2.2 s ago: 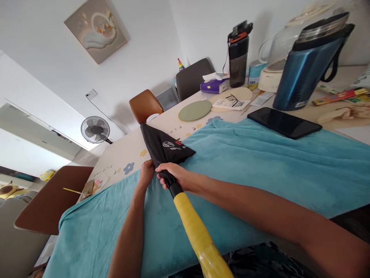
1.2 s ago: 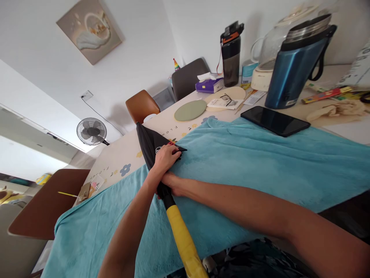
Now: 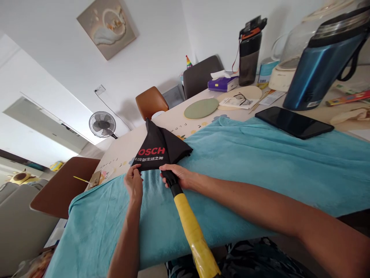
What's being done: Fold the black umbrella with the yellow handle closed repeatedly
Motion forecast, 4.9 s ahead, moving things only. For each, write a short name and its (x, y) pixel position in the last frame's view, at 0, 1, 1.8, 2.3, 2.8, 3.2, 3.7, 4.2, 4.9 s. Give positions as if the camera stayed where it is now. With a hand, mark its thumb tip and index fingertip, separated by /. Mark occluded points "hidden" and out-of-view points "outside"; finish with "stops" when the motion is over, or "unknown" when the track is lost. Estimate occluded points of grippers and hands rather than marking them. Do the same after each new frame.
black umbrella with yellow handle: (163, 161) (162, 163) (163, 160) (165, 154) (166, 156) (167, 160) (169, 161) (168, 159) (164, 159)
left hand: (136, 170)/(140, 165) (126, 175)/(130, 168) (145, 161)/(148, 152) (163, 155)/(163, 152) unknown
right hand: (161, 169)/(163, 171) (160, 173)/(164, 173) (162, 170)/(166, 169) (162, 161)/(161, 162) (161, 166)/(163, 168) (162, 173)/(164, 173) (162, 173)/(164, 172) (162, 172)/(164, 173) (161, 167)/(164, 170)

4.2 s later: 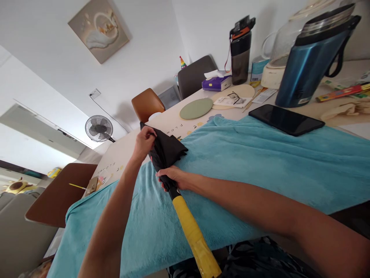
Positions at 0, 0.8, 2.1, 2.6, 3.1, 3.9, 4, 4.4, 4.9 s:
black umbrella with yellow handle: (163, 162) (160, 162) (160, 167) (159, 165) (158, 158) (160, 157) (159, 158) (159, 156) (159, 154)
left hand: (152, 138)/(157, 135) (134, 173)/(135, 171) (159, 161)/(159, 166) (147, 160)/(152, 166) (156, 168)/(147, 154) (137, 168)/(143, 157) (136, 171)/(145, 163) (155, 169)/(160, 166) (166, 157)/(170, 163)
right hand: (157, 175)/(159, 176) (156, 171)/(159, 173) (152, 178)/(155, 180) (154, 178)/(156, 180) (154, 163)/(157, 166) (155, 163)/(159, 167) (154, 165)/(159, 168) (154, 163)/(156, 166) (153, 158)/(153, 167)

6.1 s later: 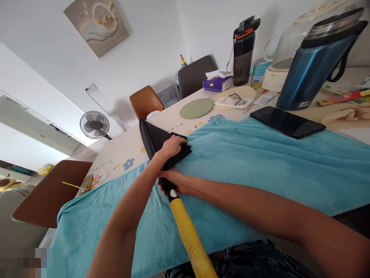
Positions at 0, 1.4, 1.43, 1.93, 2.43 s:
left hand: (179, 145)/(188, 144) (129, 175)/(130, 174) (129, 175)/(130, 173) (139, 171)/(138, 169) (117, 175)/(113, 172)

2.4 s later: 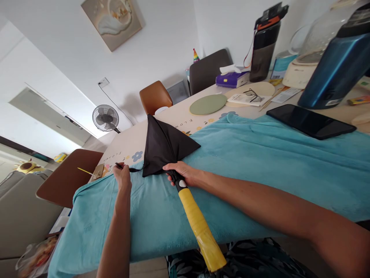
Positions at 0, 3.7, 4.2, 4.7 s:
black umbrella with yellow handle: (168, 158) (168, 159) (170, 162) (175, 160)
left hand: (127, 165)/(124, 162) (253, 237)/(272, 209) unknown
right hand: (164, 168)/(167, 169) (164, 172)/(165, 174) (164, 174)/(165, 176) (167, 175)/(169, 175)

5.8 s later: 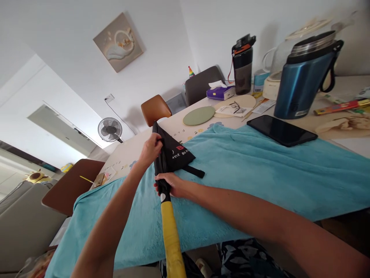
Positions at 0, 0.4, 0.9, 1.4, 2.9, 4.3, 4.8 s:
black umbrella with yellow handle: (164, 167) (161, 167) (161, 167) (161, 167) (163, 159) (161, 167) (166, 166)
left hand: (159, 143)/(162, 139) (127, 168)/(129, 166) (127, 172)/(130, 169) (124, 169)/(127, 166) (161, 160)/(163, 160) (155, 157)/(164, 157) (158, 155)/(158, 152)
right hand: (156, 179)/(157, 179) (154, 174)/(157, 177) (157, 177)/(157, 178) (157, 178)/(160, 178) (156, 166)/(156, 170) (153, 177)/(153, 181) (158, 177)/(160, 179)

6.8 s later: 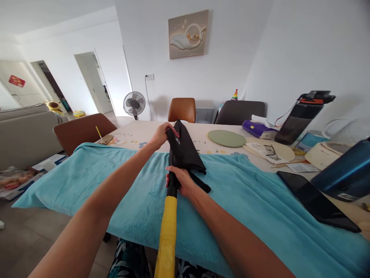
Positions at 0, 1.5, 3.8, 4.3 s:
left hand: (169, 133)/(174, 131) (173, 178)/(173, 186) (202, 164)/(205, 159) (168, 136)/(169, 135)

